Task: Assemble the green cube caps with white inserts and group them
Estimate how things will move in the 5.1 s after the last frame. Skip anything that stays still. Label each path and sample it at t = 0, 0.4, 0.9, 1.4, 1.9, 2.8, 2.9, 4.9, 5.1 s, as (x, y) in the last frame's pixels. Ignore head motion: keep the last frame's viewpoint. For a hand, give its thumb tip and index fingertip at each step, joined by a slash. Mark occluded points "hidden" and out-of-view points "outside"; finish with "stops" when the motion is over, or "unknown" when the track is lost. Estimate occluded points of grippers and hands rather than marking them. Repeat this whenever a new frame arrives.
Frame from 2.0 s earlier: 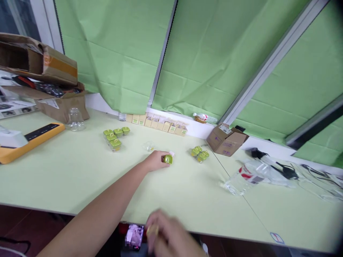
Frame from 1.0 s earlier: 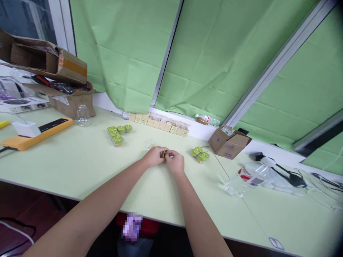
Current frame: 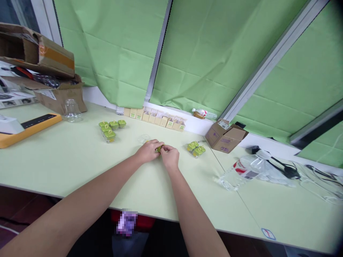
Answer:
right hand: (162, 148)/(160, 148) (161, 147)/(158, 147) (161, 146)/(160, 146) (164, 146)/(163, 147) (123, 242)/(124, 245) unknown

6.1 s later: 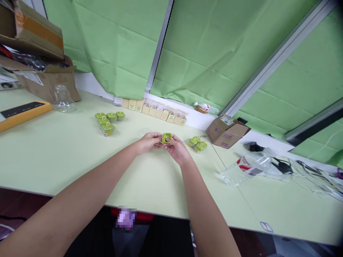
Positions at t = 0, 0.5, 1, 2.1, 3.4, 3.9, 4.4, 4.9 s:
green cube cap: (167, 138) (167, 138) (167, 138) (162, 131) stops
small white insert: hidden hidden hidden (168, 142) (166, 134) stops
left hand: (167, 138)/(166, 139) (166, 136)/(164, 139) (166, 138)/(165, 140) (163, 131)/(162, 131) (161, 128)/(161, 131) stops
right hand: (166, 139)/(167, 137) (165, 138)/(166, 136) (165, 137)/(166, 137) (168, 136)/(168, 133) (164, 135)/(168, 133) (166, 134)/(169, 131) (165, 134)/(168, 131) (161, 137)/(165, 130)

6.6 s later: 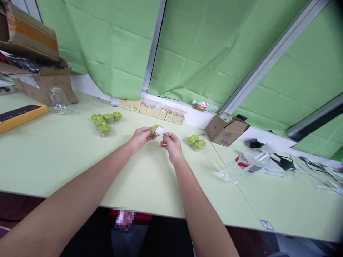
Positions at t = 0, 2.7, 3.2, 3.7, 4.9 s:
green cube cap: (155, 130) (155, 132) (157, 133) (155, 138) (165, 140)
left hand: (156, 129)/(157, 129) (156, 129)/(156, 131) (156, 131)/(158, 133) (158, 133)/(157, 138) (154, 143)/(155, 138)

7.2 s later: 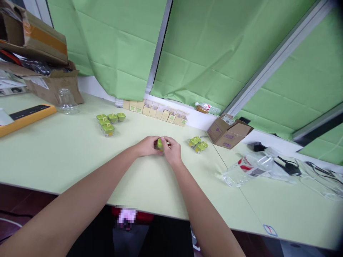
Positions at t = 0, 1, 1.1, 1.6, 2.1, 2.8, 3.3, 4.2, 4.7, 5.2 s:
green cube cap: (160, 143) (160, 143) (160, 143) (184, 145) (191, 145) stops
clear plastic cube case: (158, 146) (160, 148) (160, 148) (184, 149) (190, 149) stops
clear cube with green cap: (109, 130) (109, 130) (109, 130) (109, 130) (109, 130) (109, 130) (109, 130) (109, 130) (109, 129) (157, 143)
left hand: (163, 154)/(162, 146) (163, 147)/(163, 143) (164, 147)/(163, 142) (161, 144)/(160, 142) (160, 143)/(159, 141) (154, 132)/(144, 136) (154, 134)/(145, 137) (145, 128)/(144, 125) (127, 127)/(128, 123) (159, 132)/(159, 130)
right hand: (163, 139)/(159, 139) (161, 142)/(161, 143) (162, 141)/(162, 143) (188, 142)/(186, 142) (196, 144)/(195, 140) (171, 140)/(173, 145) (170, 139)/(173, 144) (172, 138)/(174, 143) (169, 139)/(170, 142) (162, 141)/(161, 139)

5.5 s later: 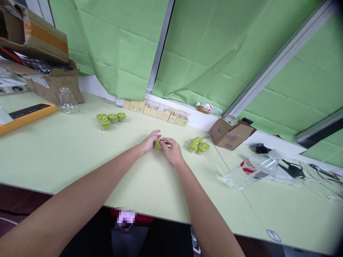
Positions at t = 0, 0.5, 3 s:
left hand: (159, 140)/(162, 131) (166, 148)/(167, 136) unknown

